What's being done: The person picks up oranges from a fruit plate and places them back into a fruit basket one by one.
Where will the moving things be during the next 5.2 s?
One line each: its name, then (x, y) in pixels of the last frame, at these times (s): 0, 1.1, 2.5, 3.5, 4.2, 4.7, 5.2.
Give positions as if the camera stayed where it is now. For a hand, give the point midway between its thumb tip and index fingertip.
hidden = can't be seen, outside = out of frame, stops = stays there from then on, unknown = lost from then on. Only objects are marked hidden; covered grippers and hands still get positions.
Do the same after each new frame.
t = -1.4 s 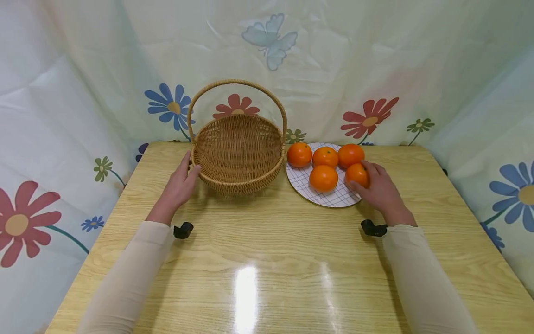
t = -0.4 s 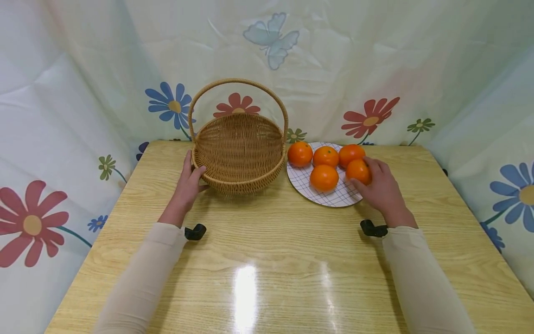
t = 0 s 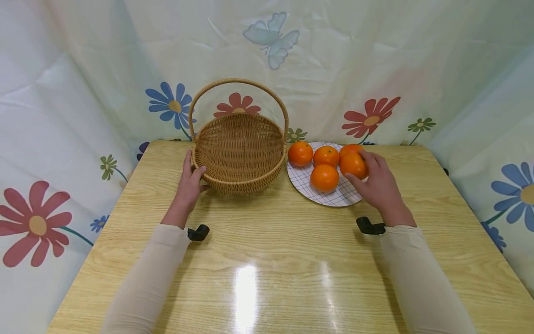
orange: (353, 166) (324, 152) (291, 142) (265, 140) (265, 150) (225, 154) (225, 154)
right hand: (364, 162) (336, 151) (305, 143) (288, 143) (281, 151) (283, 151) (293, 153)

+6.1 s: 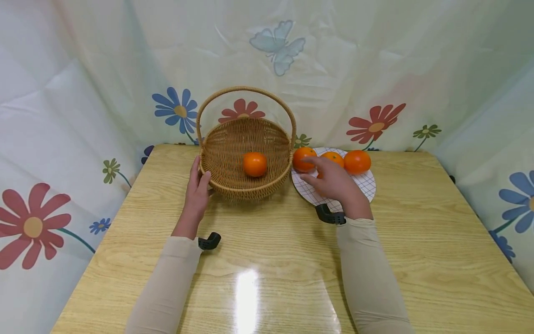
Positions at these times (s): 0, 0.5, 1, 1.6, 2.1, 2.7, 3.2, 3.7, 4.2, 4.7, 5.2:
orange: (330, 184) (330, 184) (330, 184) (324, 185) (323, 186) (320, 184) (319, 179) (319, 174) (317, 171) (313, 166) (308, 162)
right hand: (314, 168) (323, 171) (328, 175) (329, 180) (327, 182) (326, 181) (325, 178) (326, 172) (323, 169) (318, 164) (312, 161)

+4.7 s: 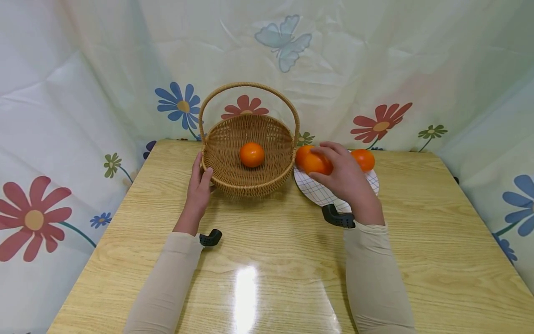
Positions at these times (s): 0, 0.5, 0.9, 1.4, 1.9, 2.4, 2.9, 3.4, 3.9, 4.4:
orange: (317, 165) (312, 161) (305, 155) (299, 150) (294, 151) (288, 152) (282, 153) (278, 157) (273, 159) (245, 168)
right hand: (322, 163) (316, 160) (310, 158) (306, 154) (302, 154) (298, 155) (291, 159) (287, 162) stops

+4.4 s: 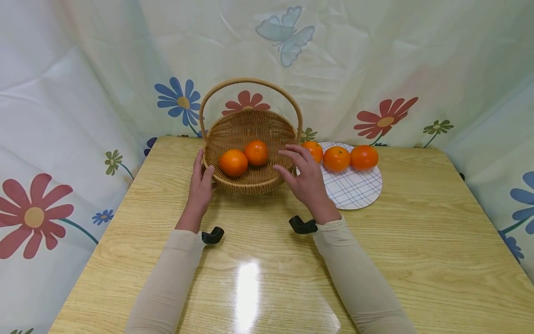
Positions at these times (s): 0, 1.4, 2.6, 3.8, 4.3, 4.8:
right hand: (289, 160) (324, 145) (337, 145) (338, 155) (339, 157) (340, 159)

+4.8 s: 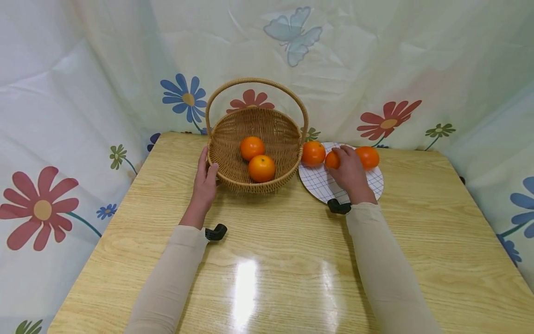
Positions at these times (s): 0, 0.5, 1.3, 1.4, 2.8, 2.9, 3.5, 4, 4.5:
orange: (336, 161) (337, 162) (338, 160) (338, 159) (333, 152) (332, 151) (328, 148) (323, 147) (317, 145)
right hand: (343, 160) (344, 162) (345, 159) (345, 158) (340, 150) (339, 150) (335, 147) (330, 147) (325, 147)

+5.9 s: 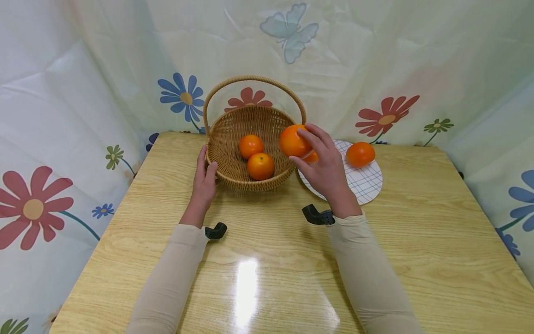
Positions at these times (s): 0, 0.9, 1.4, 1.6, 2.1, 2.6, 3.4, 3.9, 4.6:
orange: (295, 141) (289, 145) (282, 150) (266, 164) stops
right hand: (306, 145) (298, 147) (297, 147) (299, 147) (302, 149) (307, 150) (317, 145) stops

